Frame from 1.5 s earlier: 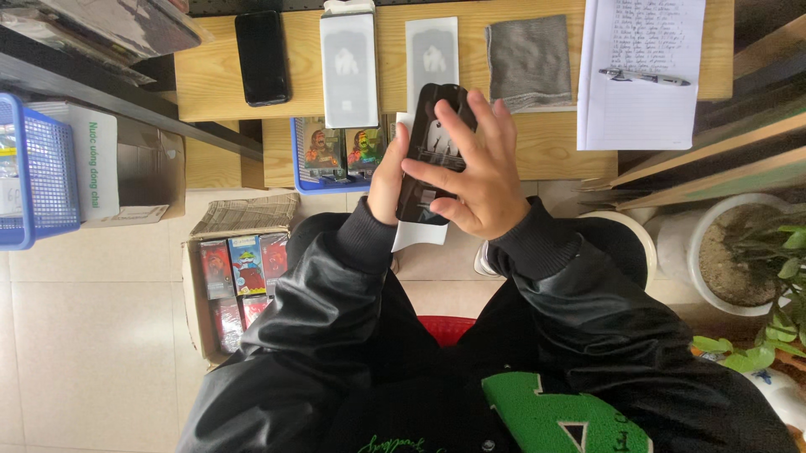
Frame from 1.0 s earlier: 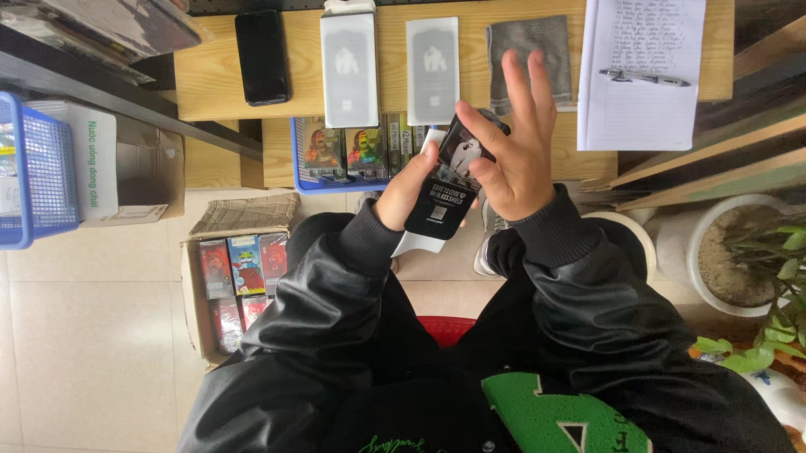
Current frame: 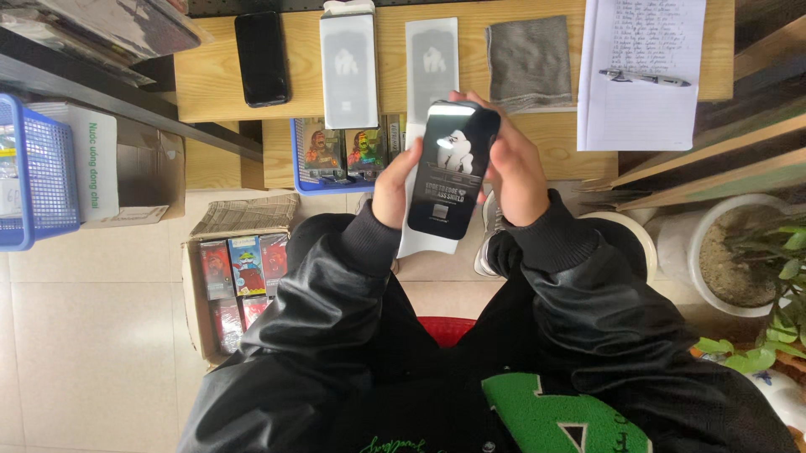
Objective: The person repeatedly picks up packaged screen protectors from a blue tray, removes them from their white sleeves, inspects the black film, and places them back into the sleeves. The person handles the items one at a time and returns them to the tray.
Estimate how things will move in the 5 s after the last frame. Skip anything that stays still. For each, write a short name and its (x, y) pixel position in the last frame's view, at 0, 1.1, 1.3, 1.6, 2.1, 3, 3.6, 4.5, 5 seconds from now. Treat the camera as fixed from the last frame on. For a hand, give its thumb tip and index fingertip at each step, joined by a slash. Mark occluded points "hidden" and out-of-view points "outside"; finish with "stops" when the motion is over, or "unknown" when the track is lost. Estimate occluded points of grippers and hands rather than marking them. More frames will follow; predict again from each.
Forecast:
black screen protector with gorilla print: (453, 170) (511, 162) (541, 136) (563, 126) (523, 136) (453, 190) (446, 184) (432, 145) (465, 177)
white translucent sleeve: (416, 189) (444, 156) (446, 176) (459, 210) (470, 232) (453, 185) (446, 181) (432, 139) (465, 172)
left hand: (421, 143)/(472, 155) (447, 154)/(431, 169) (457, 168)/(445, 175) (478, 202)/(472, 193) (489, 215)/(496, 199) (462, 152)/(459, 154) (457, 139)/(452, 148) (411, 122)/(417, 135) (467, 152)/(457, 169)
right hand: (497, 152)/(470, 103) (543, 120)/(502, 93) (611, 92)/(552, 60) (645, 81)/(583, 42) (591, 89)/(539, 56) (471, 150)/(462, 133) (465, 147)/(464, 124) (419, 174)/(416, 187) (489, 117)/(479, 145)

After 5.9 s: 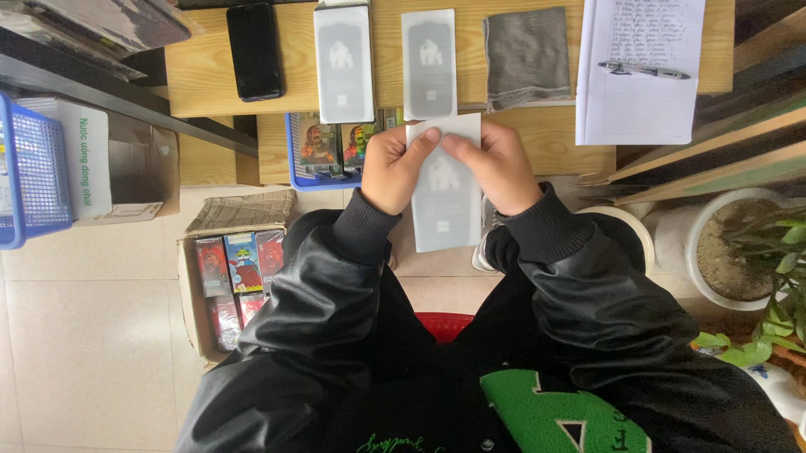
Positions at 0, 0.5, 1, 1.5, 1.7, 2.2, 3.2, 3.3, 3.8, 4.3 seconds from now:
black screen protector with gorilla print: (445, 186) (444, 178) (401, 131) (439, 69) (446, 65) (366, 67) (345, 67) stops
white translucent sleeve: (445, 182) (444, 174) (399, 126) (439, 65) (446, 61) (366, 62) (345, 66) stops
black smartphone: (254, 52) (254, 52) (254, 52) (254, 52) (254, 52) (254, 52) (260, 49) (259, 46) (238, 35) (244, 37)
left hand: (432, 135)/(435, 160) (398, 113)/(423, 121) (376, 101)/(391, 113) (435, 139)/(424, 130) (433, 141)/(423, 124) (352, 101)/(324, 55) (290, 91)/(237, 59) (287, 91)/(228, 58) (275, 87)/(209, 62) (277, 82)/(210, 54)
right hand: (442, 139)/(445, 143) (445, 141)/(444, 161) (428, 158)/(419, 184) (459, 132)/(443, 155) (463, 128)/(448, 147) (441, 152)/(431, 168) (421, 185)/(418, 185) (418, 188)/(415, 187) (419, 197)/(417, 188) (420, 198)/(418, 187)

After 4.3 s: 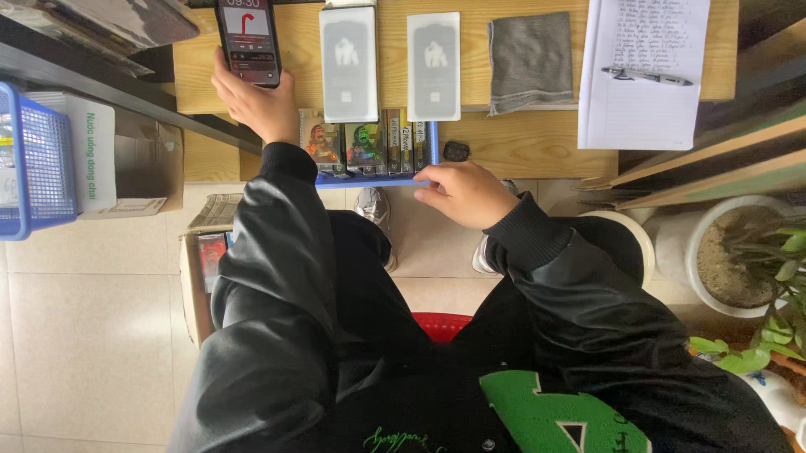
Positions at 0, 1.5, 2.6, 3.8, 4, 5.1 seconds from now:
black screen protector with gorilla print: (435, 68) (435, 68) (458, 87) (412, 129) (416, 134) (548, 115)
white translucent sleeve: (435, 67) (435, 67) (459, 82) (413, 155) (416, 162) (477, 244)
black smartphone: (249, 35) (247, 53) stops
left hand: (281, 81)/(215, 51) (427, 110)/(425, 132) (443, 148)/(446, 153) (377, 118)/(447, 117) (381, 119)/(459, 127) (472, 195)/(538, 215)
right hand: (420, 198)/(419, 187) (430, 193)/(428, 184) (453, 126)/(456, 136) (434, 204)/(427, 198) (480, 145)/(472, 155) (628, 67)/(583, 40)

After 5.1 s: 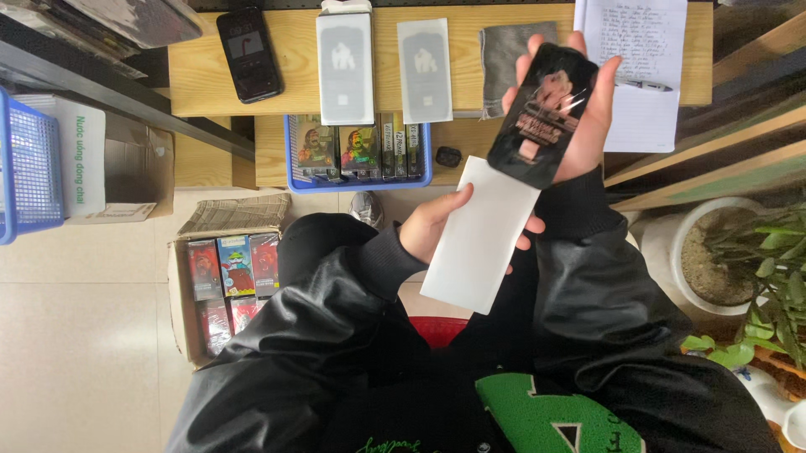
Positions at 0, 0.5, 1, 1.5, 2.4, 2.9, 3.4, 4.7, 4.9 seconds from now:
black screen protector with gorilla print: (543, 116) (463, 177) (441, 166) (431, 164) (396, 140) (436, 170) (426, 162) (444, 179) (419, 154)
white translucent sleeve: (480, 235) (456, 255) (440, 239) (428, 235) (398, 216) (413, 235) (417, 235) (411, 245) (416, 230)
left hand: (472, 191)/(535, 211) (433, 145)/(501, 155) (409, 129)/(456, 106) (398, 122)/(445, 99) (354, 99)/(403, 70) (414, 128)/(451, 118) (401, 118)/(448, 102) (425, 131)/(476, 163) (384, 109)/(436, 92)
right hand: (616, 71)/(574, 46) (502, 113)/(467, 107) (475, 135)/(464, 89) (455, 175)/(432, 119) (410, 239)/(377, 197) (464, 174)/(432, 124) (465, 180)/(452, 112) (479, 160)/(460, 99) (439, 208)/(415, 149)

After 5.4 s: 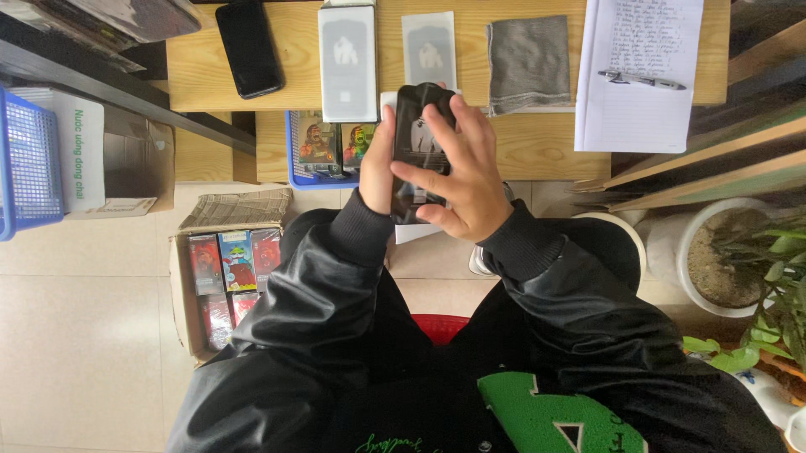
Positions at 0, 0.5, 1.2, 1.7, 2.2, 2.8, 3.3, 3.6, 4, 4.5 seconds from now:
black screen protector with gorilla print: (423, 154) (447, 179) (437, 164) (433, 156) (394, 129) (355, 109) (364, 112) (359, 112) (371, 116) (405, 130)
white translucent sleeve: (413, 232) (421, 246) (422, 238) (430, 232) (411, 207) (389, 175) (395, 177) (389, 176) (397, 182) (395, 155)
left hand: (385, 92)/(439, 93) (437, 135)/(470, 126) (412, 128)/(465, 127) (400, 116)/(447, 92) (350, 96)/(386, 68) (295, 86)/(315, 51) (302, 90)/(333, 57) (298, 91)/(330, 58) (314, 92)/(338, 60) (384, 98)/(390, 65)
right hand: (421, 225)/(392, 174) (465, 182)/(445, 119) (474, 158)/(464, 96) (476, 157)/(466, 95) (452, 186)/(426, 136) (438, 223)/(405, 171) (440, 214)/(411, 164) (445, 209)/(418, 156) (433, 227)/(405, 175) (436, 222)/(403, 179)

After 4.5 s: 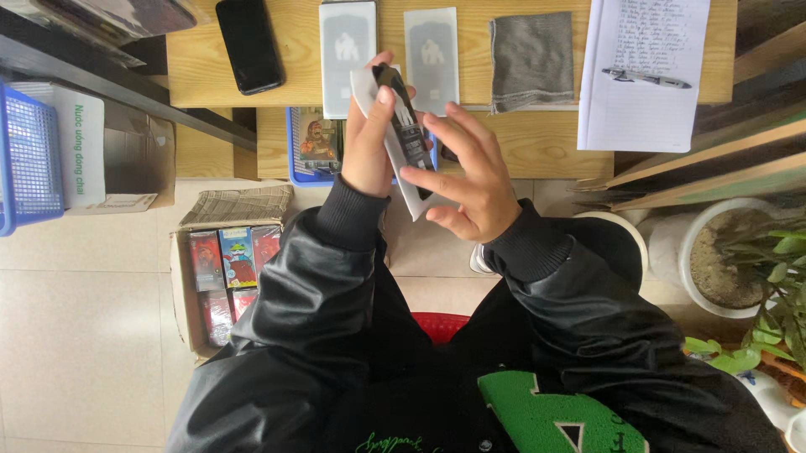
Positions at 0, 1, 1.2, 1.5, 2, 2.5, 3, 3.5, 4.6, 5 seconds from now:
black screen protector with gorilla print: (405, 128) (445, 148) (451, 148) (466, 158) (499, 153) (492, 151) (488, 151) (485, 155) (468, 164) (464, 160)
white translucent sleeve: (395, 154) (426, 145) (431, 143) (430, 145) (404, 148) (419, 151) (430, 151) (431, 147) (416, 167) (409, 165)
black smartphone: (249, 45) (249, 45) (249, 45) (249, 45) (249, 45) (249, 45) (249, 45) (249, 45) (230, 15) (226, 3)
left hand: (385, 95)/(391, 62) (471, 153)/(439, 85) (475, 165)/(441, 88) (464, 158)/(444, 90) (395, 117)/(416, 71) (414, 119)/(434, 90) (421, 121)/(433, 144) (369, 86)/(381, 61) (264, 20)/(198, 8) outside
right hand: (436, 222)/(403, 177) (476, 147)/(456, 106) (468, 140)/(463, 93) (495, 124)/(476, 84) (557, 107)/(494, 88) (546, 111)/(493, 83) (531, 117)/(494, 85) (514, 120)/(485, 91) (493, 127)/(462, 107) (486, 126)/(455, 110)

